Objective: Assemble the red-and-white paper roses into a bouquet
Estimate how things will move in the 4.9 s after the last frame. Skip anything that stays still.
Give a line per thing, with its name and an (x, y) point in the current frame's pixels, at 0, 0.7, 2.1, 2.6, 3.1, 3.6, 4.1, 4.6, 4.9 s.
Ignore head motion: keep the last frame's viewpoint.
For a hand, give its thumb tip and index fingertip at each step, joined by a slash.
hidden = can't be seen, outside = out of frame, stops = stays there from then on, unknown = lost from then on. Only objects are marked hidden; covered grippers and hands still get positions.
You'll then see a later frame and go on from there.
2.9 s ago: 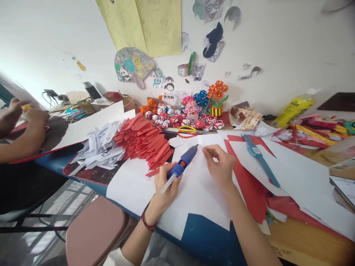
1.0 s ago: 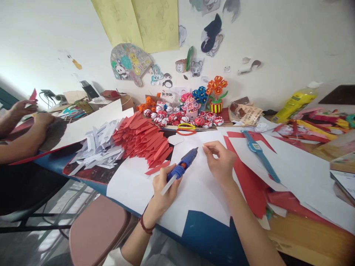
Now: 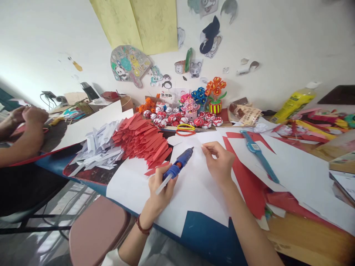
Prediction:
blue hot glue gun: (179, 164) (179, 164) (180, 166) (182, 171) (180, 181) (181, 183) stops
left hand: (174, 175)/(171, 169) (174, 175)/(171, 168) (174, 177)/(171, 170) (176, 180)/(172, 171) (174, 191)/(171, 182) (175, 193)/(172, 183) stops

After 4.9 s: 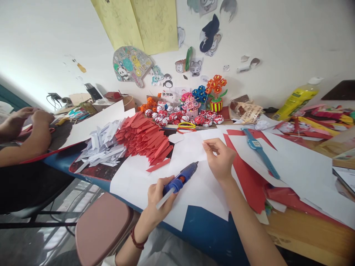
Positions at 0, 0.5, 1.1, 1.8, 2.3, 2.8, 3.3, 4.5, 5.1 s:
blue hot glue gun: (182, 179) (181, 178) (181, 178) (181, 177) (181, 177) (180, 178) (180, 177) (177, 153) (196, 162)
small white paper square: (200, 149) (200, 150) (200, 150) (199, 149) (200, 149) (199, 150) (199, 150) (215, 136) (229, 133)
left hand: (174, 189)/(172, 179) (175, 188)/(172, 179) (174, 188)/(172, 178) (174, 187)/(172, 178) (175, 187)/(173, 178) (174, 187)/(172, 179) (174, 187)/(172, 178) (168, 165)/(171, 157) (187, 174)/(190, 164)
right hand: (205, 143)/(204, 144) (205, 143)/(204, 144) (205, 143)/(204, 144) (205, 143)/(204, 144) (205, 143)/(204, 144) (205, 143)/(204, 144) (205, 143)/(204, 144) (220, 136)/(223, 136) (234, 135)/(236, 136)

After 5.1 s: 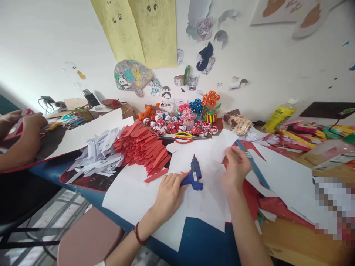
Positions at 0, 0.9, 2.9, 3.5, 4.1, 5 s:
blue hot glue gun: (194, 173) (159, 171) hidden (178, 174) stops
small white paper square: (224, 146) (198, 172) (203, 185) (202, 188) (199, 187) (199, 187)
left hand: (186, 185)/(188, 175) (160, 181)/(156, 170) unknown
right hand: (228, 148)/(230, 148) (203, 172)/(204, 173) (213, 187)/(209, 189) (209, 193)/(203, 189) (216, 195)/(198, 188) (221, 198)/(197, 188)

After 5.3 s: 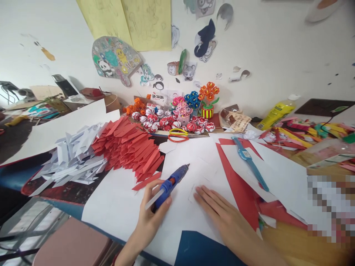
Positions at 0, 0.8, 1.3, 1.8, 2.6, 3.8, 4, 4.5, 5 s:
blue hot glue gun: (172, 183) (172, 188) (168, 186) (170, 184) (180, 173) (179, 176) (179, 177) (176, 179) (176, 179)
small white paper square: (197, 195) (200, 197) (198, 201) (182, 158) (183, 151) (185, 153) hidden hidden hidden
left hand: (170, 197)/(162, 184) (170, 201)/(162, 186) (166, 201)/(157, 187) (157, 203)/(157, 189) (171, 185)/(175, 176) (175, 191)/(174, 175) (175, 188)/(173, 174) (172, 160)/(172, 151) (178, 153)/(175, 159)
right hand: (222, 211)/(195, 196) (211, 199)/(202, 188) (201, 193)/(202, 193) (185, 157)/(187, 161) (189, 153)/(185, 155) (193, 152)/(187, 146) (189, 158)/(179, 148) (181, 172)/(170, 166) (178, 173)/(170, 169)

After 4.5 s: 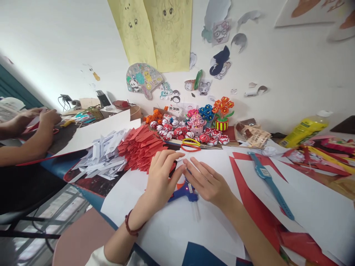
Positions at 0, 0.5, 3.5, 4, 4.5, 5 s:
small white paper square: hidden hidden hidden (222, 179) (237, 171) (244, 165)
left hand: (183, 165)/(184, 157) (190, 159)/(186, 165) (83, 223)/(83, 225) (157, 224)/(158, 238) (171, 190)/(169, 202) (188, 223)/(188, 234)
right hand: (191, 178)/(182, 171) (189, 180)/(181, 174) (302, 246)/(306, 216) (219, 184)/(223, 179) (240, 179)/(243, 187) (251, 173)/(247, 176)

